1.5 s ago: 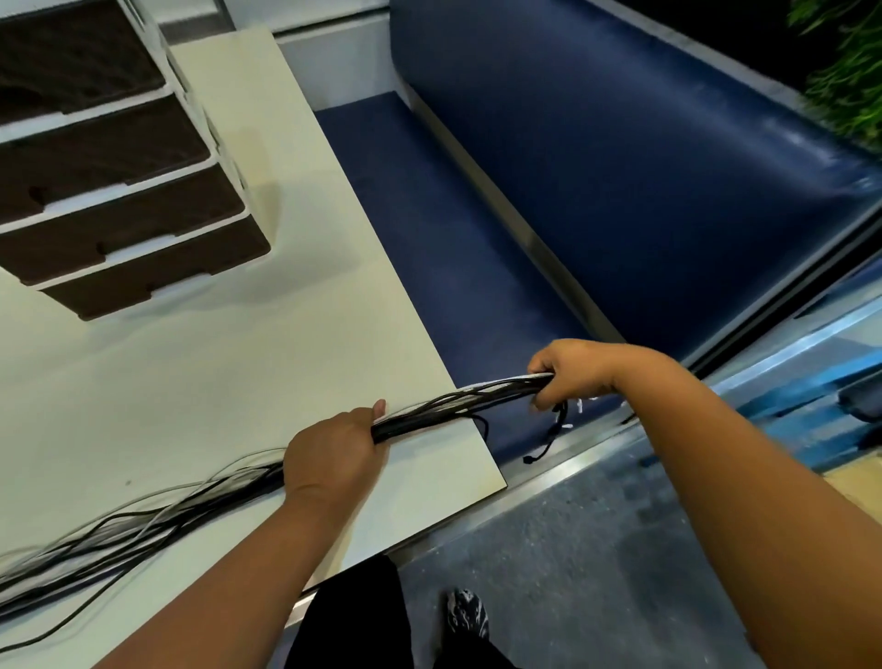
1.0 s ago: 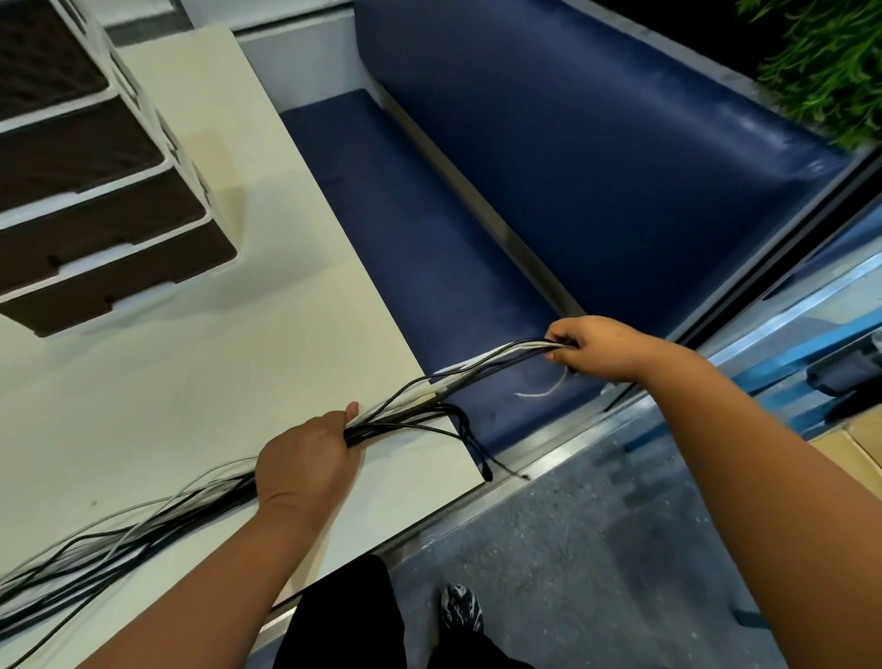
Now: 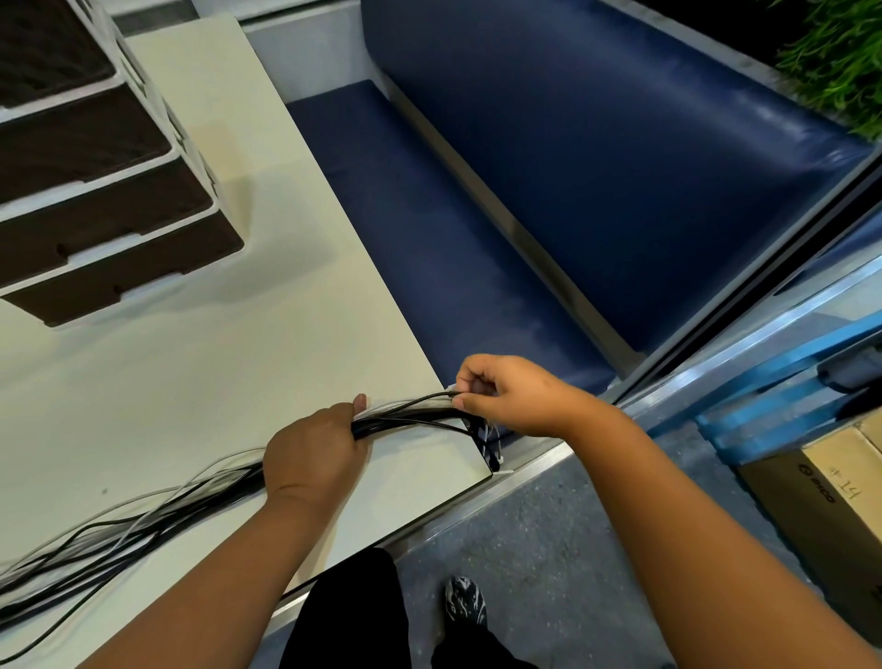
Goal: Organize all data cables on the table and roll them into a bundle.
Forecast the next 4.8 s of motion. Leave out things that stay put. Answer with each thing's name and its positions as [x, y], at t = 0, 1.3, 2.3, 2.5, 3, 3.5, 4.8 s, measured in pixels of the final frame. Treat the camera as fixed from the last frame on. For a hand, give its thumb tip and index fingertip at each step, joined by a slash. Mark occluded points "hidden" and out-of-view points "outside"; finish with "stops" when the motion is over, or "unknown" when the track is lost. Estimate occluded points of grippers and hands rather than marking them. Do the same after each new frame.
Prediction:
left hand: [360, 412]/[358, 388] [358, 410]/[356, 394] [360, 414]/[352, 418] [361, 414]/[353, 411] [361, 409]/[354, 402] [359, 411]/[358, 394] [359, 402]/[349, 426]
right hand: [452, 402]/[465, 401] [497, 409]/[534, 410] [555, 379]/[550, 366] [499, 413]/[496, 407] [485, 399]/[507, 401] [521, 403]/[556, 407] [447, 399]/[444, 418]

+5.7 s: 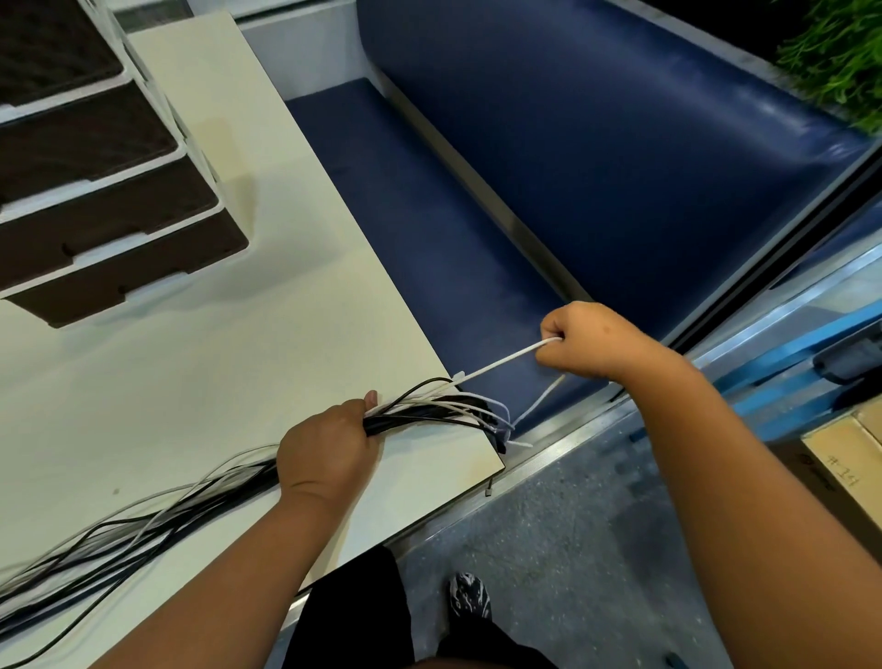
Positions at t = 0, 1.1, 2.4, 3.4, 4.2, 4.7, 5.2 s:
bundle of black and white data cables: [296, 461] [298, 462] [296, 462] [305, 456] [236, 477] [222, 485] [227, 483]
left hand: [371, 413]/[368, 399] [373, 405]/[361, 417] [369, 407]/[365, 392] [376, 406]/[360, 435] [269, 479]/[244, 480] [253, 456]/[243, 462] [250, 462]/[250, 463]
right hand: [551, 353]/[564, 356] [634, 404]/[598, 370] [494, 355]/[545, 364] [406, 392]/[400, 386] [400, 386]/[391, 384] [397, 418]/[405, 409] [309, 462]/[294, 448]

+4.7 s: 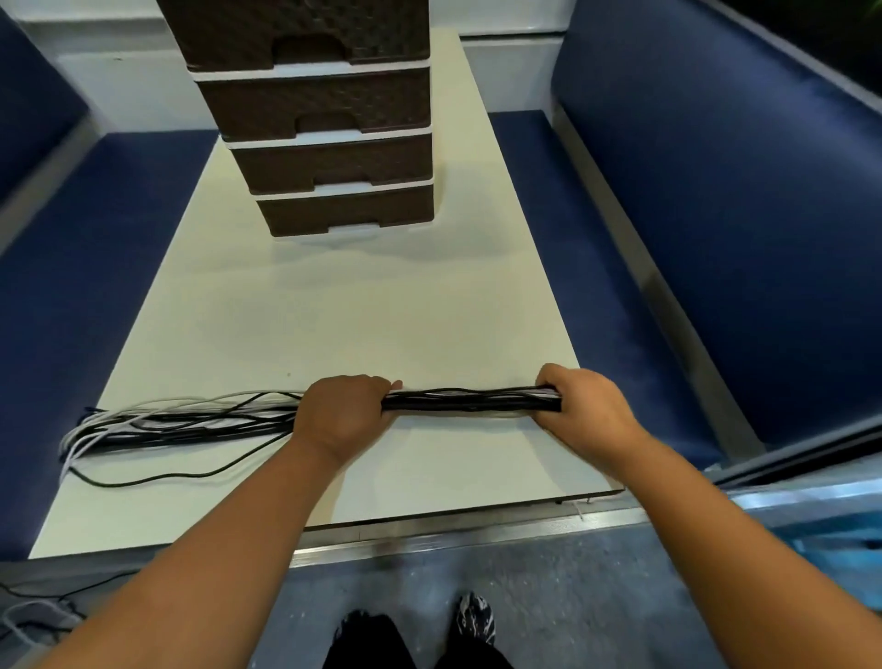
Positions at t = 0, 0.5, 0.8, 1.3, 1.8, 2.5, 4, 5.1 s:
bundle of black and white data cables: [372, 403] [372, 404] [367, 404] [344, 400] [347, 406] [346, 416] [415, 291] [395, 306]
left hand: [402, 390]/[387, 392] [398, 393]/[392, 396] [379, 396]/[366, 397] [289, 402]/[268, 402] [272, 397]/[276, 385] [223, 443]/[198, 430] [179, 537]/[146, 517] unknown
right hand: [533, 406]/[545, 401] [444, 414]/[435, 397] [414, 382]/[437, 411] [414, 374]/[436, 405] [373, 430]/[409, 360] [284, 435]/[294, 436] [480, 308]/[548, 324] [325, 327]/[365, 344]

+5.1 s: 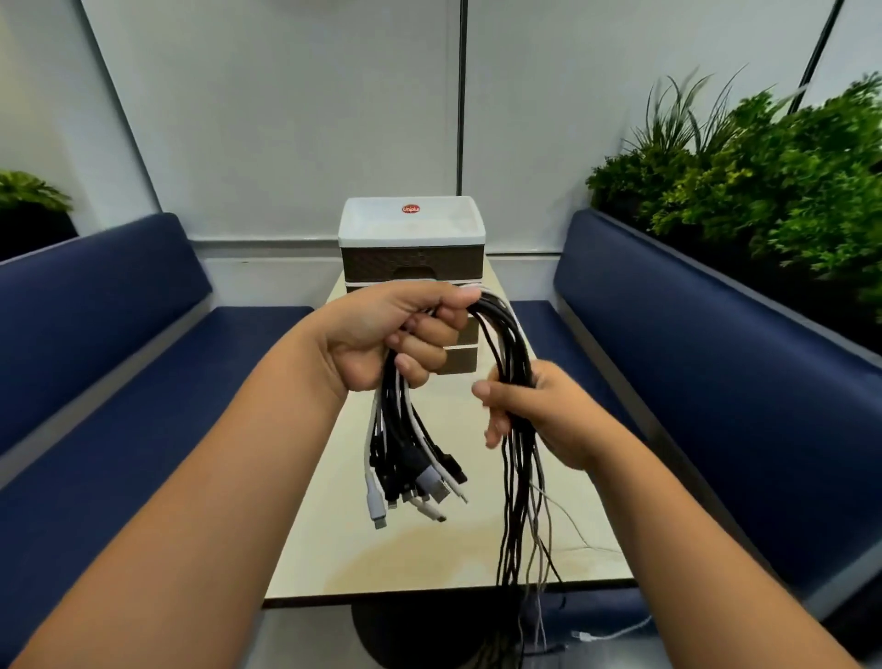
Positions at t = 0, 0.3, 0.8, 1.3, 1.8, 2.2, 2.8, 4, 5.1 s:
bundle of black and white data cables: [513, 372] [445, 358] [398, 417] [411, 414] [425, 391] [428, 401] [397, 342] [384, 373] [401, 405]
left hand: [476, 295]/[438, 312] [351, 226]/[340, 249] [331, 248]/[337, 271] [433, 308]/[428, 327] [444, 332]/[443, 373] [437, 353]/[400, 353] [389, 230]/[379, 249] [349, 247]/[348, 270] [434, 310]/[473, 350]
right hand: [472, 391]/[487, 399] [478, 502]/[498, 525] [444, 498]/[467, 518] [411, 415]/[424, 402] [418, 370]/[442, 310] [467, 340]/[458, 297] [447, 369]/[459, 381] [427, 464]/[429, 456] [417, 411]/[414, 326]

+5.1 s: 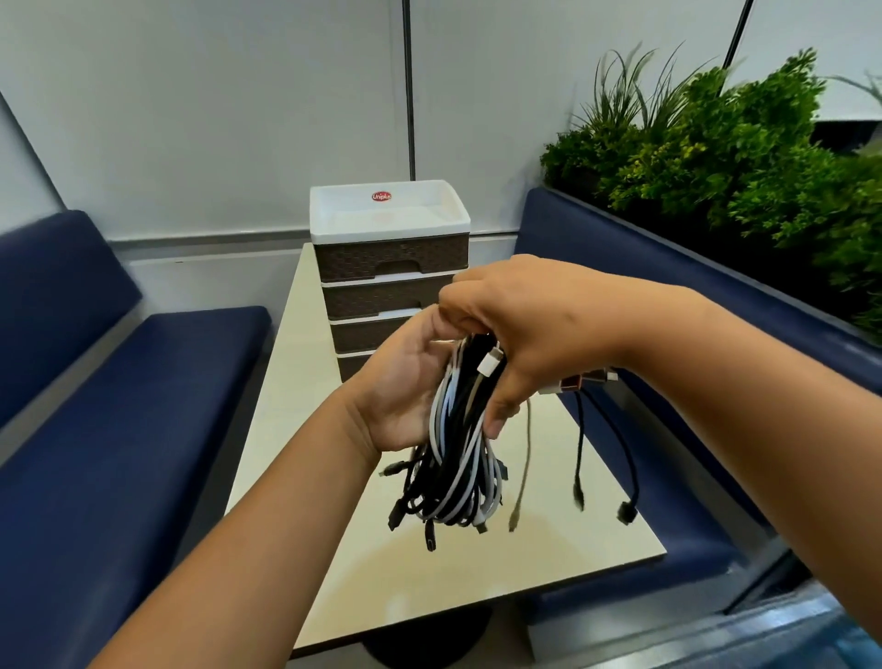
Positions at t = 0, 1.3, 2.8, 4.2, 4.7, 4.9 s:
bundle of black and white data cables: [462, 435] [477, 450] [427, 358] [500, 395] [518, 439] [503, 437]
left hand: [489, 323]/[523, 361] [495, 415]/[465, 408] [405, 309]/[396, 308] [498, 338]/[483, 329] [523, 383]/[526, 383] [512, 384]/[507, 381]
right hand: [484, 441]/[469, 343] [521, 442]/[484, 347] [538, 352]/[529, 351] [535, 358]/[510, 370] [508, 383]/[473, 418] [506, 404]/[474, 414]

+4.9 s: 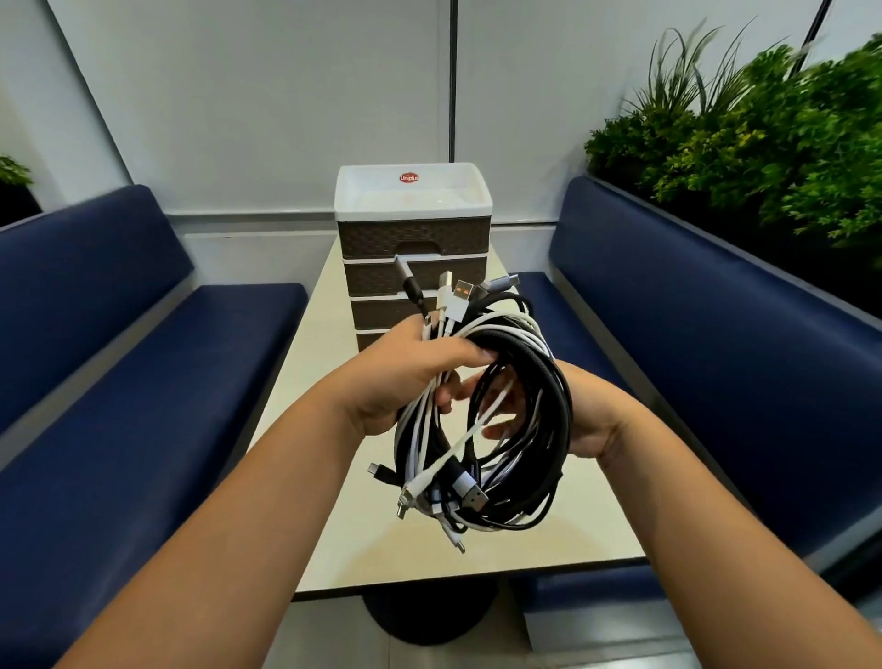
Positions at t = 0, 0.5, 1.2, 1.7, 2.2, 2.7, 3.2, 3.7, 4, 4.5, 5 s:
bundle of black and white data cables: [482, 411] [455, 382] [461, 399] [452, 400] [439, 383] [436, 388] [453, 390] [469, 389] [484, 395] [468, 370] [421, 372]
left hand: [491, 358]/[488, 357] [453, 326]/[464, 325] [457, 342]/[459, 343] [446, 346]/[458, 354] [437, 327]/[432, 332] [431, 333]/[424, 349] [448, 333]/[435, 347] [481, 338]/[455, 354] [486, 334]/[456, 345] [444, 302]/[422, 324] [420, 313]/[398, 332]
right hand: [488, 380]/[462, 390] [524, 354]/[519, 353] [495, 347]/[469, 344] [501, 359]/[460, 334] [480, 370]/[457, 324] [456, 395]/[436, 371] [501, 347]/[486, 347] [522, 325]/[512, 334] [512, 342]/[498, 351] [548, 342]/[510, 341] [501, 402]/[540, 365]

